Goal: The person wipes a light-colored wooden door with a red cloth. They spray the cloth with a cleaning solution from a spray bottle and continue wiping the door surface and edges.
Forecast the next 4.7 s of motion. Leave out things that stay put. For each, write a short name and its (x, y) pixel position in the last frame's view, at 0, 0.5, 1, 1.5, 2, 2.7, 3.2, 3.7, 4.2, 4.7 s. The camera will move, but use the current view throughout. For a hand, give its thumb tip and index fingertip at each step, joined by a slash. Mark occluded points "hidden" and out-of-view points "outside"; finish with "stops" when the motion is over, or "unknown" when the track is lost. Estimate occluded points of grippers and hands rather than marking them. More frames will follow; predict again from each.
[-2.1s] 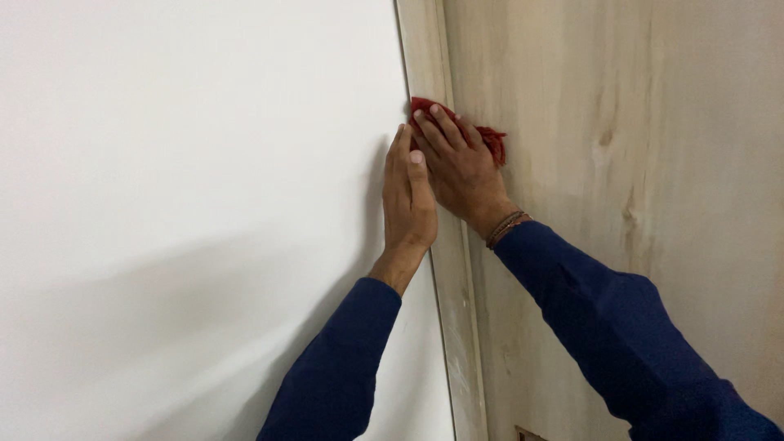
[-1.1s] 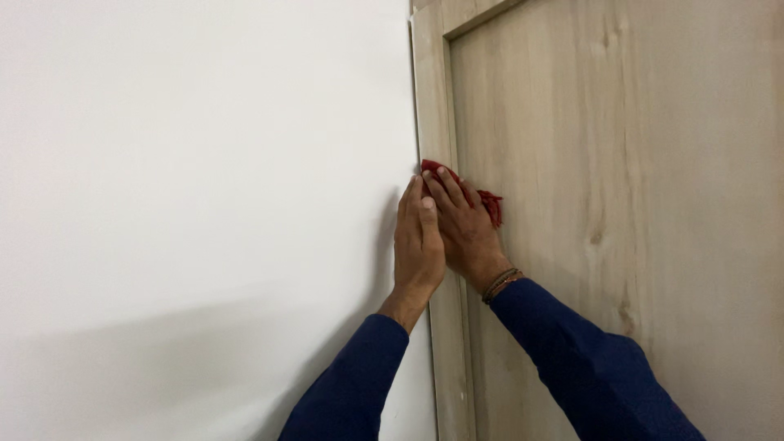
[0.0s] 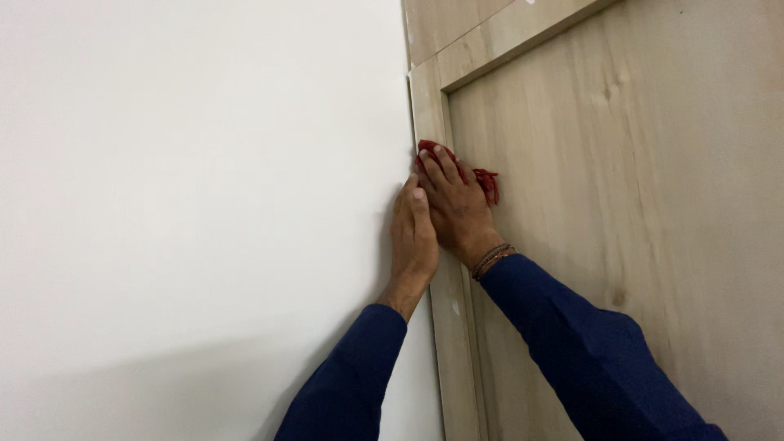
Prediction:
red cloth: (450, 170) (444, 145) (445, 123) (441, 113) (444, 140) (447, 189) (451, 222) (454, 242) (456, 266) (453, 301)
left hand: (419, 190)/(414, 176) (416, 167)/(411, 154) (416, 157)/(411, 145) (415, 151)/(413, 139) (413, 173)/(409, 160) (412, 222)/(410, 201) (412, 251)/(409, 228) (416, 277)/(413, 251) (417, 318)/(414, 286) (417, 365)/(415, 325)
right hand: (417, 207)/(416, 167) (411, 179)/(414, 137) (413, 155)/(417, 114) (414, 146)/(416, 106) (410, 169)/(416, 131) (420, 215)/(420, 178) (424, 247)/(424, 211) (427, 269)/(426, 233) (428, 294)/(427, 253) (423, 330)/(421, 288)

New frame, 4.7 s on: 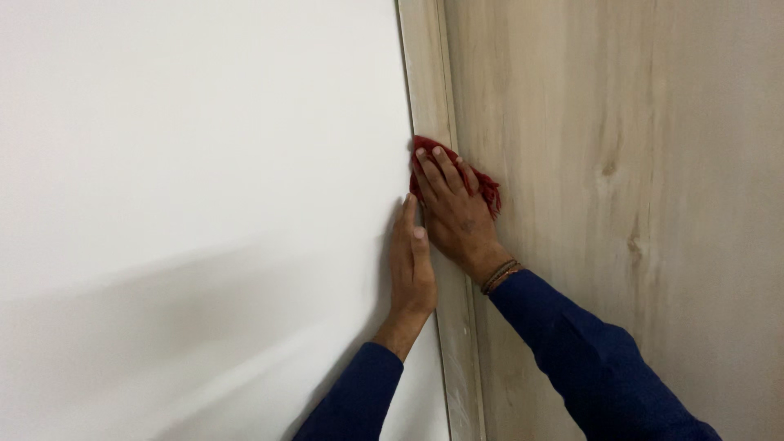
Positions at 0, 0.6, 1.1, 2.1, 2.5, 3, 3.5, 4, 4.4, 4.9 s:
red cloth: (447, 173) (442, 210) (445, 236) (454, 280) (455, 290) (458, 314) (464, 326) (495, 325) (503, 312) (501, 285)
left hand: (419, 230)/(413, 197) (410, 264)/(405, 230) (409, 286)/(407, 249) (419, 334)/(417, 294) (425, 339)/(422, 302) (427, 346)/(421, 307) (414, 354)/(415, 316) (439, 361)/(442, 320) (453, 355)/(455, 312) (449, 323)/(450, 281)
right hand: (420, 203)/(416, 163) (415, 238)/(410, 198) (419, 262)/(413, 229) (430, 303)/(423, 268) (433, 317)/(425, 287) (443, 339)/(424, 314) (452, 355)/(437, 333) (470, 354)/(458, 327) (481, 337)/(467, 302) (471, 310)/(468, 271)

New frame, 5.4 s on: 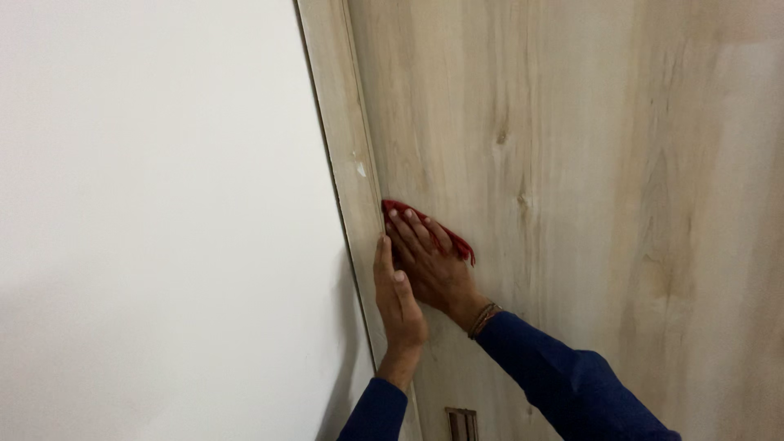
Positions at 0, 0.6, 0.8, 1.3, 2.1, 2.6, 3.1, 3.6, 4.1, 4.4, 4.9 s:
red cloth: (421, 228) (418, 198) (417, 181) (411, 143) (405, 75) (398, 16) outside outside outside outside outside
left hand: (399, 271)/(385, 237) (404, 244)/(390, 209) (408, 225)/(392, 189) (400, 184)/(382, 147) (376, 102)/(364, 68) (371, 37)/(361, 3) outside outside outside outside outside
right hand: (390, 259)/(388, 222) (390, 238)/(386, 197) (387, 223)/(381, 178) (384, 186)/(377, 142) (370, 120)/(364, 71) (362, 67)/(356, 15) (353, 10)/outside outside outside outside outside

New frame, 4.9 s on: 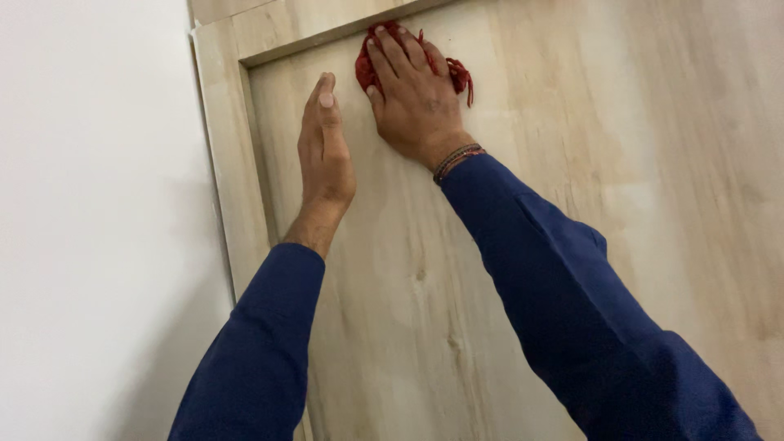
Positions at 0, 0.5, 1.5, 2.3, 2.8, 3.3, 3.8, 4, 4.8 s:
red cloth: (403, 61) (444, 54) (424, 92) (381, 133) (370, 162) (367, 191) (370, 216) (375, 224) (409, 209)
left hand: (326, 98)/(328, 75) (337, 112)/(336, 90) (317, 148)/(321, 126) (296, 178)/(303, 153) (286, 193)/(296, 166) (291, 205)/(303, 174) (308, 230)/(316, 196) (312, 240)/(319, 202) (343, 235)/(341, 199)
right hand: (372, 89)/(374, 39) (411, 83)/(418, 31) (395, 130)/(391, 78) (363, 174)/(348, 126) (357, 203)/(336, 159) (355, 234)/(334, 191) (361, 257)/(340, 219) (366, 265)/(345, 227) (397, 250)/(376, 207)

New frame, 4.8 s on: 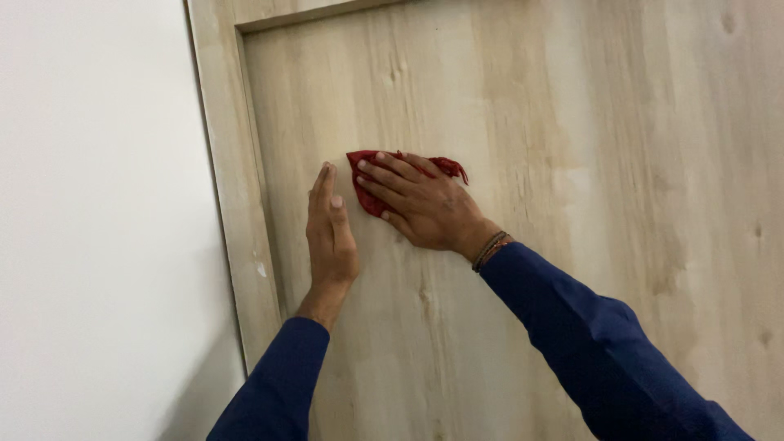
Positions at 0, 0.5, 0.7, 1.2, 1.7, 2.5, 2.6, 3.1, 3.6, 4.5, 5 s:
red cloth: (392, 178) (423, 124) (431, 96) (446, 45) (472, 30) (472, 69) (474, 74) (471, 69) (458, 47) (484, 87) (500, 75)
left hand: (336, 196)/(331, 166) (388, 168)/(378, 138) (402, 151)/(388, 122) (426, 118)/(410, 90) (440, 118)/(422, 91) (450, 135)/(426, 108) (447, 136)/(425, 108) (430, 135)/(413, 105) (417, 134)/(403, 104) (434, 141)/(421, 111) (441, 139)/(429, 110)
right hand: (380, 213)/(363, 175) (400, 160)/(390, 117) (403, 131)/(397, 86) (418, 77)/(414, 30) (443, 59)/(445, 13) (448, 103)/(439, 59) (450, 107)/(441, 63) (443, 102)/(436, 58) (430, 78)/(426, 33) (458, 118)/(450, 73) (468, 104)/(467, 57)

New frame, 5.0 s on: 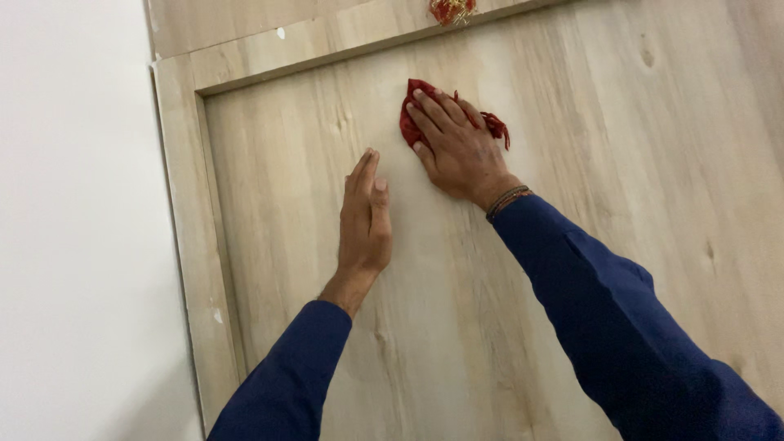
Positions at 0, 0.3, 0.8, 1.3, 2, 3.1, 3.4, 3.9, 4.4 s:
red cloth: (442, 116) (453, 91) (465, 61) (467, 81) (444, 140) (408, 222) (393, 248) (399, 291) (442, 287)
left hand: (379, 180)/(375, 152) (388, 158)/(379, 131) (410, 142)/(397, 115) (392, 160)/(380, 133) (376, 211)/(365, 186) (348, 280)/(349, 248) (341, 299)/(343, 262) (367, 320)/(359, 280) (406, 312)/(393, 271)
right hand: (415, 144)/(411, 103) (427, 118)/(424, 77) (436, 84)/(437, 41) (441, 111)/(437, 68) (420, 175)/(410, 133) (387, 257)/(374, 215) (373, 284)/(359, 243) (384, 325)/(366, 290) (430, 322)/(410, 287)

